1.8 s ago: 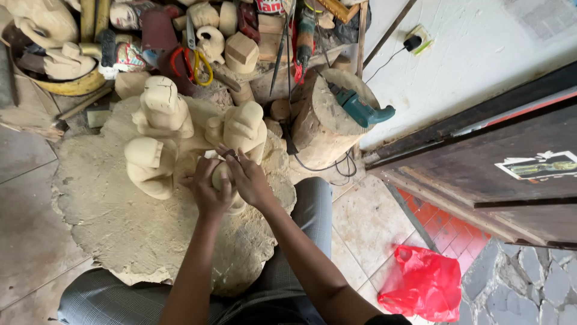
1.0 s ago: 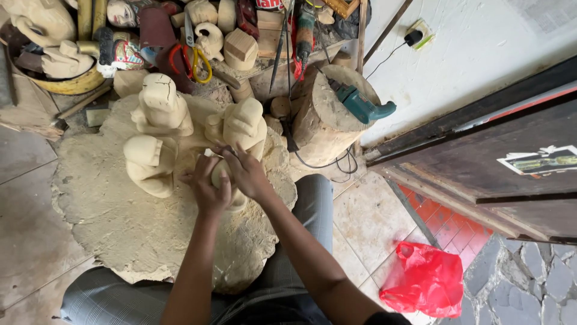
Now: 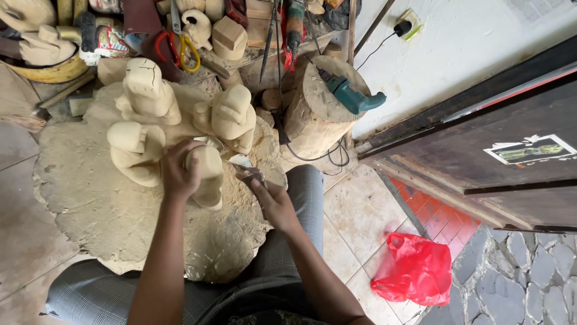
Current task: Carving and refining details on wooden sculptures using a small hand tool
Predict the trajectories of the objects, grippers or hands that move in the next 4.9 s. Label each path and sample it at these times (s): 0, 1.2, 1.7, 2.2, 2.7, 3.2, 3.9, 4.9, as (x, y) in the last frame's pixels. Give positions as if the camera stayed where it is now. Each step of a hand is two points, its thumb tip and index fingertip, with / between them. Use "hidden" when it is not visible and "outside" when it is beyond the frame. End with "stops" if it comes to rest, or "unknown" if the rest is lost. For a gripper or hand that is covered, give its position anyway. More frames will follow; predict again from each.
pale carved wooden figurine: (206, 173) (213, 224) (213, 224) (213, 224) (213, 224) (213, 224) (200, 185) (196, 183)
folded dark brown sandpaper: (250, 175) (257, 193) (249, 173) (205, 154) stops
left hand: (196, 154)/(207, 148) (172, 137)/(168, 125) (167, 142)/(168, 133) (168, 140)/(182, 108) (73, 161)/(117, 95) (117, 140)/(157, 93) (162, 194)/(153, 174) (208, 191)/(173, 165)
right hand: (255, 181)/(255, 203) (254, 175)/(242, 172) (251, 161)/(246, 158) (175, 157)/(157, 126) (196, 117)/(200, 83) (186, 174)/(153, 129) (198, 183)/(194, 146) (204, 176)/(214, 141)

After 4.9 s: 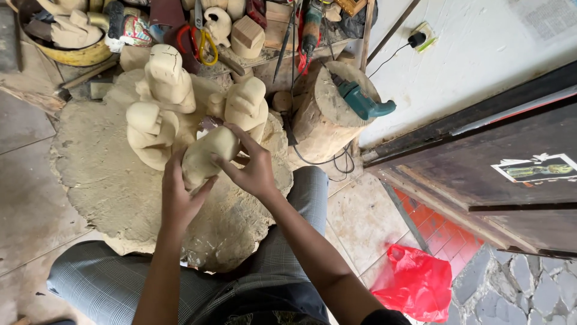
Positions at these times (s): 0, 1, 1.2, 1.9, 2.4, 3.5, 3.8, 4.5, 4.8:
pale carved wooden figurine: (208, 158) (209, 164) (212, 163) (214, 177) (202, 160) (206, 153) (208, 150) (201, 145) (199, 143)
folded dark brown sandpaper: (210, 124) (210, 124) (210, 124) (210, 124) (222, 116) (231, 130) (223, 125) (210, 114) (205, 109)
left hand: (216, 176)/(185, 146) (182, 167)/(196, 155) (180, 155)/(191, 137) (203, 134)/(224, 135) (164, 134)/(189, 134) (189, 150)/(191, 140) (202, 141)/(196, 134) (192, 142)/(202, 133) (193, 143)/(203, 134)
right hand: (214, 158)/(227, 124) (216, 161)/(219, 139) (219, 166)/(219, 143) (224, 171)/(212, 151) (228, 141)/(228, 133) (221, 152)/(231, 135) (219, 149)/(220, 133) (218, 155)/(216, 134) (218, 148)/(211, 131)

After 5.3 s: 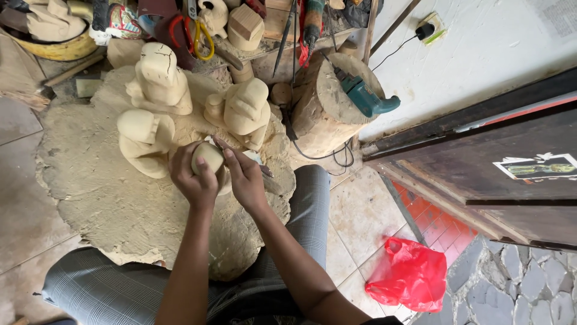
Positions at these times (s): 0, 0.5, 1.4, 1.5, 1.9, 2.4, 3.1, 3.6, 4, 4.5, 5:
folded dark brown sandpaper: (219, 144) (214, 143) (215, 143) (210, 139) (209, 139) (208, 133) (220, 144) (216, 137) (214, 136) (221, 142) (219, 139)
right hand: (225, 148)/(216, 136) (224, 160)/(213, 141) (226, 156)/(211, 143) (214, 145)/(200, 139) (219, 151)/(203, 145) (220, 143)/(203, 132) (226, 155)/(215, 140) (224, 140)/(213, 126) (223, 142)/(210, 129) (227, 156)/(217, 139) (225, 149)/(214, 136)

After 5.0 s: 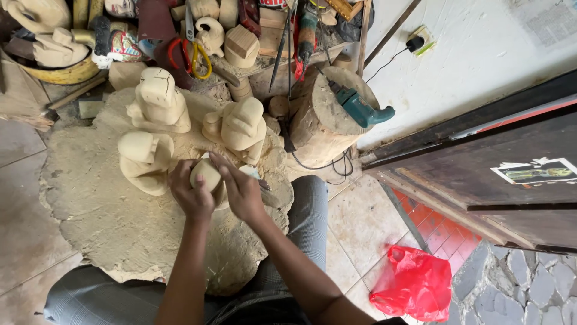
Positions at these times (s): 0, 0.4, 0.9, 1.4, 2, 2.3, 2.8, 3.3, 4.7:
pale carved wooden figurine: (207, 180) (208, 180) (206, 180) (207, 181) (209, 180) (210, 180) (210, 180) (209, 179) (209, 193)
folded dark brown sandpaper: (215, 160) (216, 157) (216, 162) (216, 164) (201, 153) (209, 158) (206, 156) (205, 154) (249, 193)
left hand: (199, 177)/(204, 165) (200, 180)/(203, 165) (200, 175)/(204, 164) (200, 176)/(206, 164) (199, 173)/(205, 164) (204, 172)/(208, 163) (203, 173)/(206, 164) (201, 171)/(206, 163) (222, 180)/(215, 171)
right hand: (221, 168)/(211, 155) (220, 160)/(211, 150) (220, 170)/(211, 156) (219, 173)/(209, 162) (204, 157)/(194, 151) (215, 167)/(203, 158) (210, 161)/(200, 153) (209, 161)/(200, 152) (258, 184)/(246, 184)

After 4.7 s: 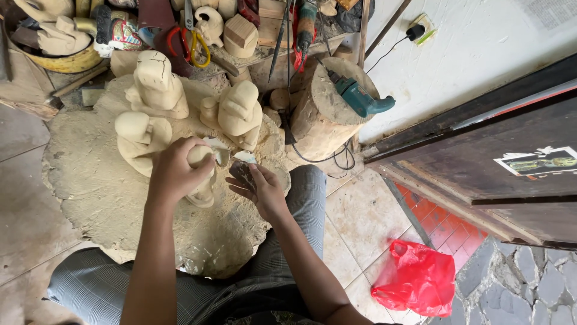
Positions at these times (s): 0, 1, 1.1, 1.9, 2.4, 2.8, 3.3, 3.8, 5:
folded dark brown sandpaper: (242, 173) (206, 138) (205, 138) (207, 158) (205, 154) (199, 143) (200, 142) (199, 136) (204, 143)
left hand: (214, 159)/(208, 151) (179, 151)/(195, 150) (179, 154)/(195, 152) (180, 156)/(193, 151) (179, 156)/(191, 151) (183, 157)/(191, 149) (189, 157)/(196, 149) (193, 158)/(197, 149) (189, 155)/(197, 148)
right hand: (250, 165)/(239, 165) (220, 136)/(216, 133) (218, 136)/(213, 134) (208, 166)/(207, 150) (209, 171)/(210, 142) (206, 157)/(195, 136) (208, 157)/(197, 138) (210, 147)/(195, 132) (209, 155)/(198, 136)

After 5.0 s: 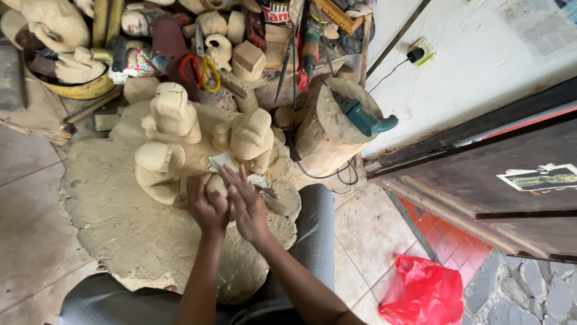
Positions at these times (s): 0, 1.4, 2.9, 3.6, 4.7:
folded dark brown sandpaper: (226, 174) (216, 163) (229, 178) (231, 184) (223, 168)
right hand: (231, 186)/(220, 167) (222, 166)/(208, 158) (234, 190)/(223, 173) (236, 198)/(227, 180) (226, 174)/(214, 165)

